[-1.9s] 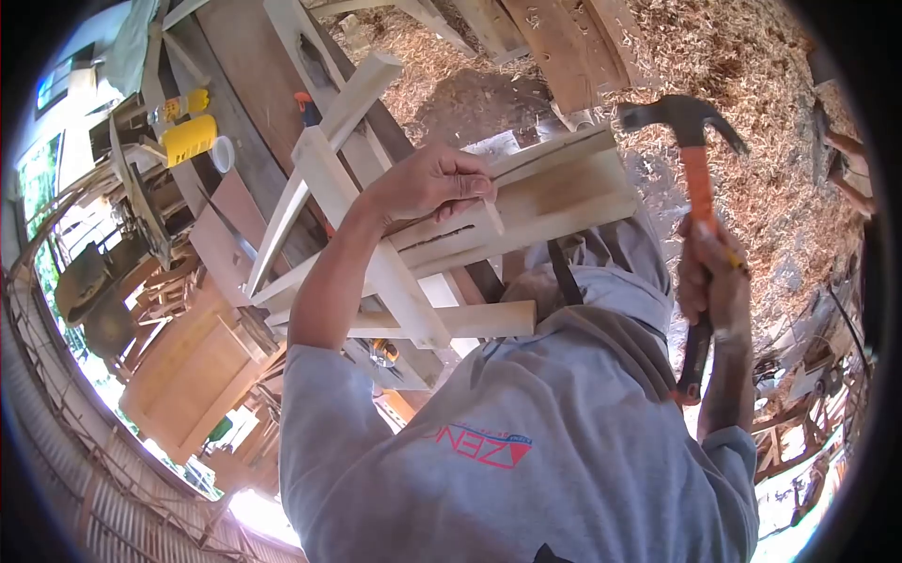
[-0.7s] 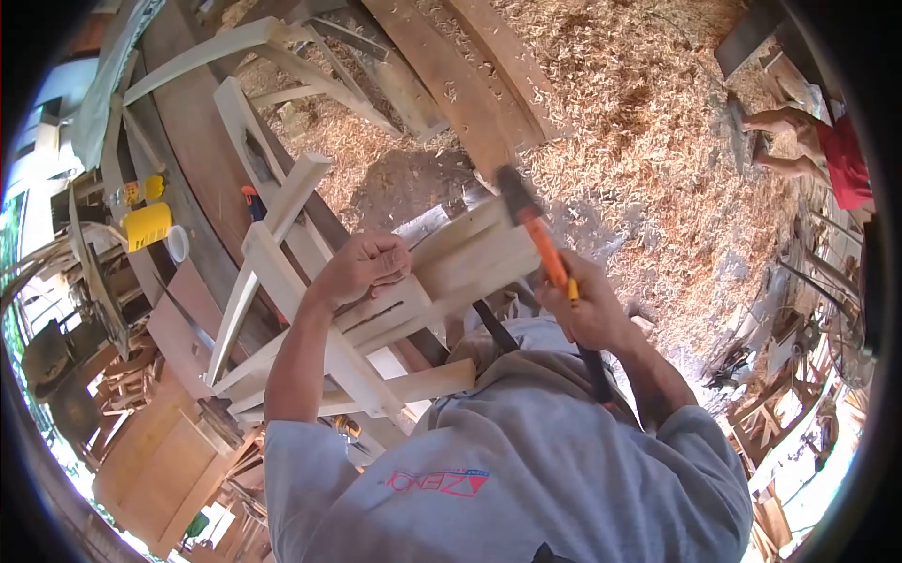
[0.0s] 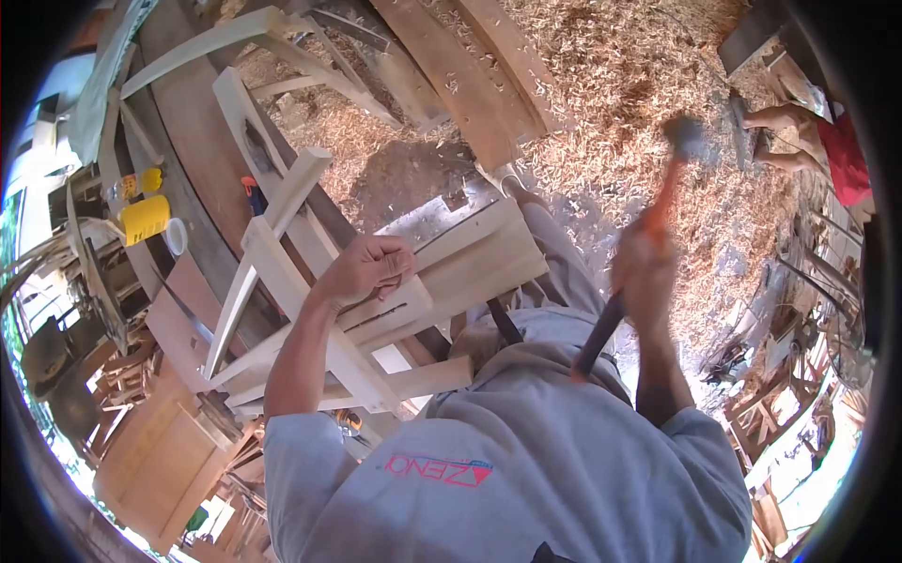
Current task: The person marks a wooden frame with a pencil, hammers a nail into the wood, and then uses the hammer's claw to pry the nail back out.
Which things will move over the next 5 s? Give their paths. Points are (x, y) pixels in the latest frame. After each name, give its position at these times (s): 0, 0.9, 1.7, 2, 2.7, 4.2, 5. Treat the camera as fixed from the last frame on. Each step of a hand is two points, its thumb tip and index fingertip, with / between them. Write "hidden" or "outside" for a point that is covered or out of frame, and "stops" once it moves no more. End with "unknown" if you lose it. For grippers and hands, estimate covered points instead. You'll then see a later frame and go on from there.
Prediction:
orange and black claw hammer: (651, 232) (632, 265) (635, 236) (614, 243) (638, 242) (635, 255) (595, 265)
pale wooden frame with curved slats: (338, 321) (335, 337) (323, 319) (319, 314) (317, 332) (314, 331) (317, 339)
yellow pencil: hidden (650, 293) hidden hidden hidden (671, 282) (635, 291)
thin wooden strip: (458, 225) (376, 284) (486, 222) (487, 223) (485, 234) (485, 235) (478, 235)
left hand: (410, 249)/(406, 274) (476, 223)/(460, 221) (462, 241)/(463, 236) (454, 244)/(462, 232) (456, 259)/(466, 239) stops
right hand: (626, 233)/(623, 236) (620, 268)/(612, 273) (640, 231)/(619, 245) (624, 244)/(616, 264) (634, 238)/(619, 253) (636, 245)/(626, 267) (593, 261)/(588, 284)

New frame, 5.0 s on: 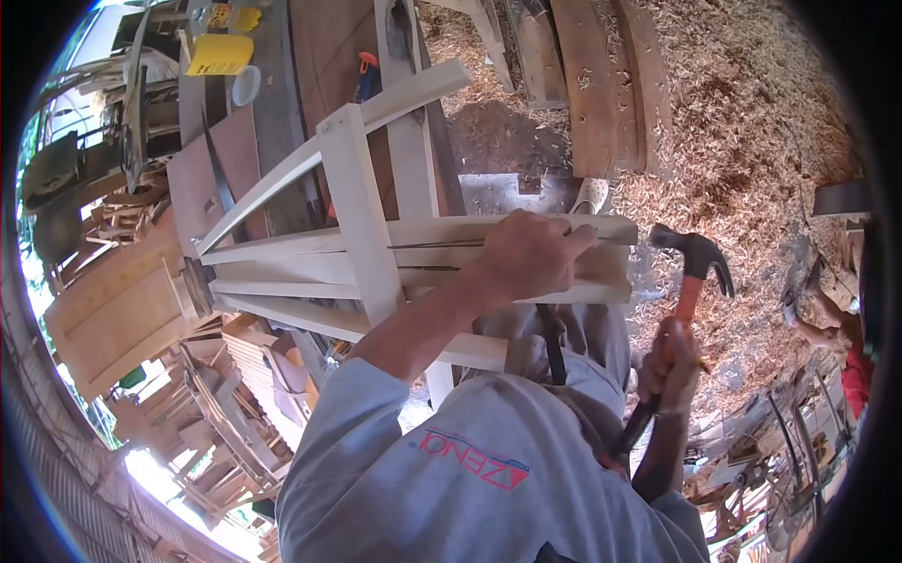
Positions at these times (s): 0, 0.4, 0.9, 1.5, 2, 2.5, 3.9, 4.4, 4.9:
orange and black claw hammer: (679, 324) (712, 326) (705, 336) (591, 256) (548, 254) (549, 248) (523, 235) (527, 231) (603, 243)
pale wooden frame with curved slats: (374, 260) (371, 259) (369, 260) (379, 251) (400, 259) (401, 258) (390, 264) stops
yellow pencil: (700, 365) (730, 362) (725, 376) (611, 303) (574, 284) (568, 278) (557, 246) (557, 239) (631, 263)
thin wooden strip: (599, 239) (601, 241) (458, 234) (472, 228) (463, 247) (465, 248) hidden hidden (536, 241)
left hand: (566, 246)/(581, 239) (562, 249)/(579, 241) (583, 253)/(591, 213) (402, 264)/(358, 208) (405, 281)/(362, 222) (405, 277)/(356, 222) (400, 267)/(348, 225) (400, 265)/(350, 225) (437, 252)/(447, 243)
right hand: (679, 319)/(664, 338) (719, 313)/(699, 322) (710, 325)/(692, 339) (582, 277)/(588, 230) (540, 269)/(558, 251) (541, 257)/(560, 242) (528, 250)/(533, 223) (519, 246)/(533, 227) (590, 241)/(599, 221)

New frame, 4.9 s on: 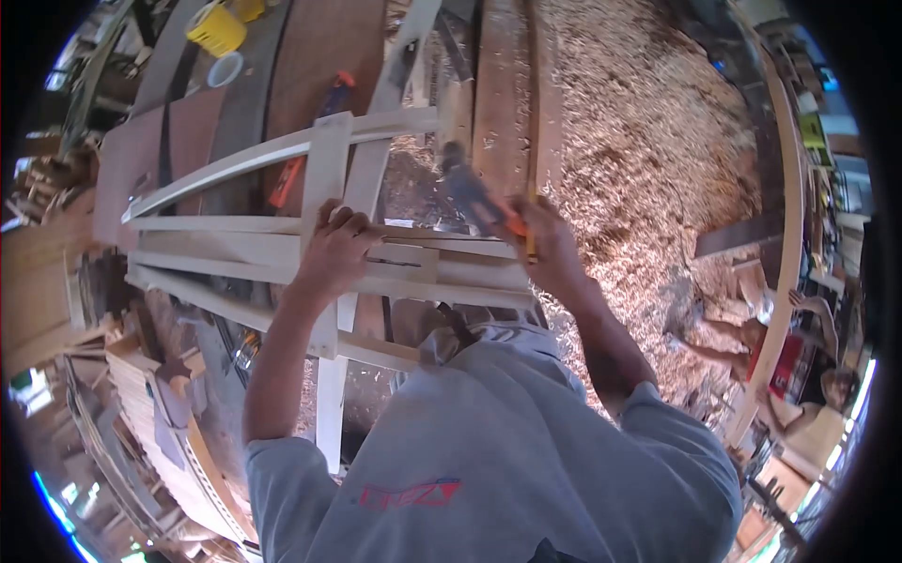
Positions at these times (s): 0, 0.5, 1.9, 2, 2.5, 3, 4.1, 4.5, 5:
orange and black claw hammer: (510, 222) (638, 324) (612, 311) (598, 273) (421, 73) (332, 57) (311, 70) stops
pale wooden frame with curved slats: (324, 251) (322, 255) (323, 248) (328, 246) (319, 256) (321, 264) (269, 275) (263, 272) (273, 265)
yellow pencil: (531, 236) (647, 364) (626, 330) (616, 292) hidden hidden (475, 256) (467, 254) (396, 240)
thin wooden strip: (451, 235) (461, 252) (464, 240) (455, 235) (424, 235) (410, 245) (367, 250) (363, 246) (394, 236)
left hand: (367, 240)/(377, 232) (385, 240)/(378, 244) (398, 241)/(383, 235) (396, 242)/(384, 236) (359, 313)/(314, 302) (440, 330)/(427, 326) (287, 322)/(245, 295) (280, 319)/(241, 288) (294, 319)/(255, 291)
right hand: (500, 221)/(508, 207) (645, 321)/(632, 312) (609, 300)/(603, 309) (593, 262)/(596, 271) (372, 37)/(389, 57) (284, 40)/(302, 49) (425, 254)/(419, 251) (422, 246)/(416, 239) (300, 227)/(320, 248)

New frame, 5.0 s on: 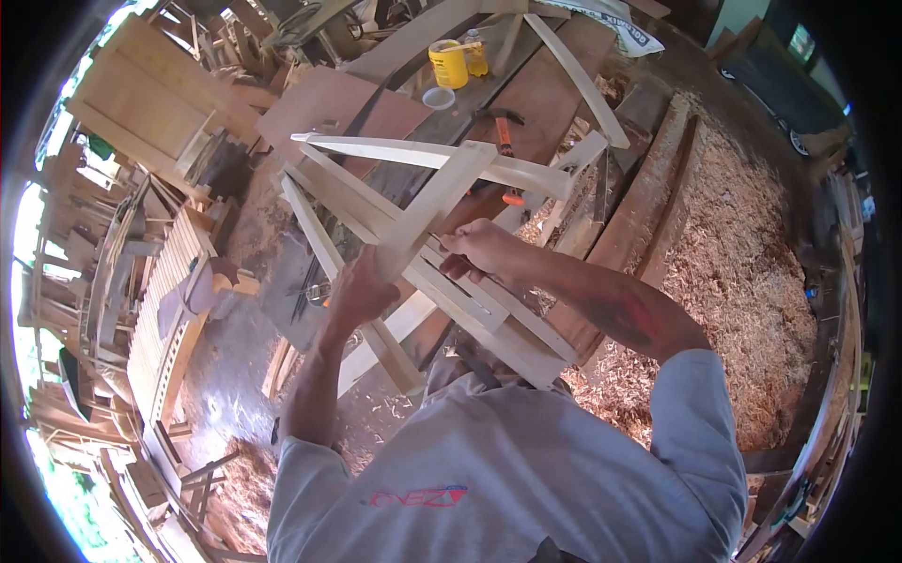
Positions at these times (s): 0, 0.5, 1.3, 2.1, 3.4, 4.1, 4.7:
pale wooden frame with curved slats: (402, 246) (400, 253) (403, 254) (423, 244) (429, 249) (428, 247) (425, 257)
yellow pencil: (494, 283) (457, 247) (460, 258) (543, 310) (572, 323) (548, 334) (508, 273)
thin wooden strip: (493, 281) (488, 283) (496, 287) (489, 277) (508, 297) (501, 288) (542, 284)
left hand: (392, 287)/(378, 252) (391, 288)/(380, 256) (394, 286)/(384, 252) (440, 259)/(416, 238) (443, 262)/(421, 239) (449, 262)/(426, 237) (435, 263)/(410, 240)
right hand: (442, 233)/(444, 256) (438, 239)/(444, 250) (442, 244)/(446, 252) (516, 303)/(514, 309) (545, 326)/(563, 350) (530, 326)/(547, 319) (497, 285)/(486, 261)

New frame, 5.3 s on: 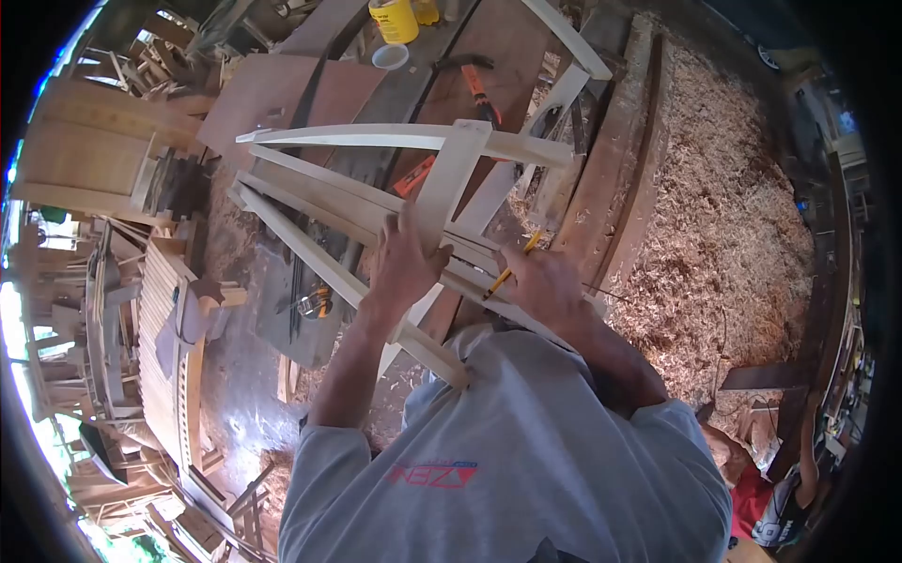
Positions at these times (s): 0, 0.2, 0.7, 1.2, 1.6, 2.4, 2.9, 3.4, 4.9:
orange and black claw hammer: (479, 96) (479, 96) (479, 95) (524, 91) (695, 250) (634, 409) (630, 406) (601, 393) (653, 335)
yellow pencil: (512, 265) (512, 265) (583, 267) (653, 271) (703, 274) (635, 431) (633, 427) (607, 420) (651, 362)
left hand: (444, 245)/(408, 212) (468, 243)/(478, 219) (450, 249)/(465, 240) (460, 250)/(466, 243) (449, 237)/(464, 237) (444, 240)/(441, 174) (453, 228)/(439, 189) (449, 232)/(438, 191) (463, 244)/(480, 228)
right hand: (500, 266)/(510, 255) (501, 267)/(510, 255) (468, 75)/(481, 73) (510, 92)/(525, 88) (681, 249)/(682, 270) (632, 404)/(622, 408) (630, 399)/(618, 405) (599, 393)/(590, 401) (627, 323)/(640, 323)

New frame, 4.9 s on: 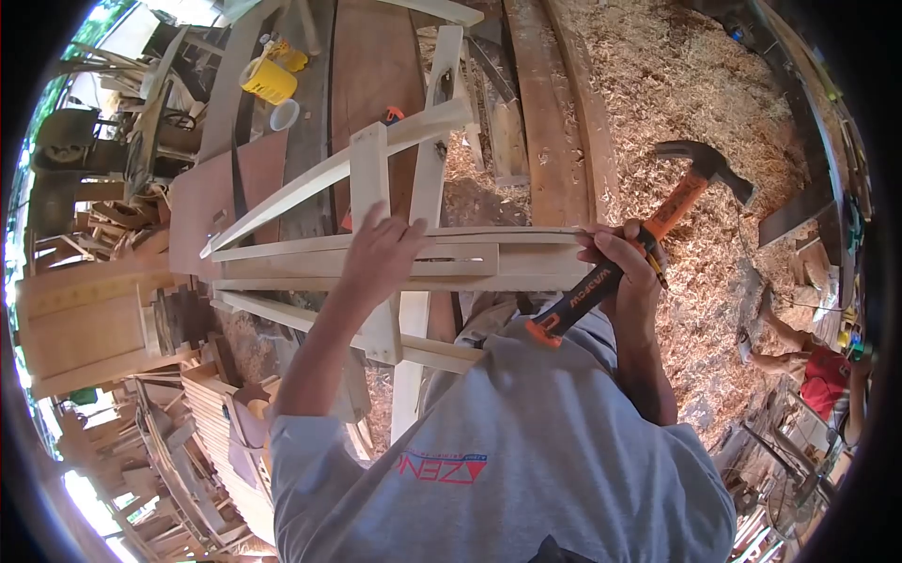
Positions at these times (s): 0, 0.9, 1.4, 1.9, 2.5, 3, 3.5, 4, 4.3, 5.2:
orange and black claw hammer: (648, 234) (647, 226) (627, 234) (627, 232) (628, 245) (644, 249) (628, 328) (683, 354) (645, 341) (609, 330)
yellow pencil: (654, 263) (647, 255) (633, 253) (630, 251) (630, 268) (646, 270) (639, 354) hidden hidden hidden
thin wooden strip: (507, 231) (530, 227) (522, 232) (514, 230) (515, 235) (553, 232) (556, 237) (558, 239) (556, 239) (551, 232)
left hand: (415, 245)/(423, 223) (486, 234)/(475, 236) (466, 233)/(443, 240) (435, 241)/(443, 239) (420, 233)/(436, 217) (533, 236)/(527, 230) (524, 242)/(508, 234) stops
right hand: (606, 236)/(622, 229) (605, 223)/(620, 226) (598, 231)/(609, 230) (597, 228)/(606, 227) (596, 244)/(606, 245) (619, 244)/(621, 251) (613, 341)/(617, 361) (676, 338)/(665, 366) (631, 337)/(627, 369) (596, 337)/(597, 364)

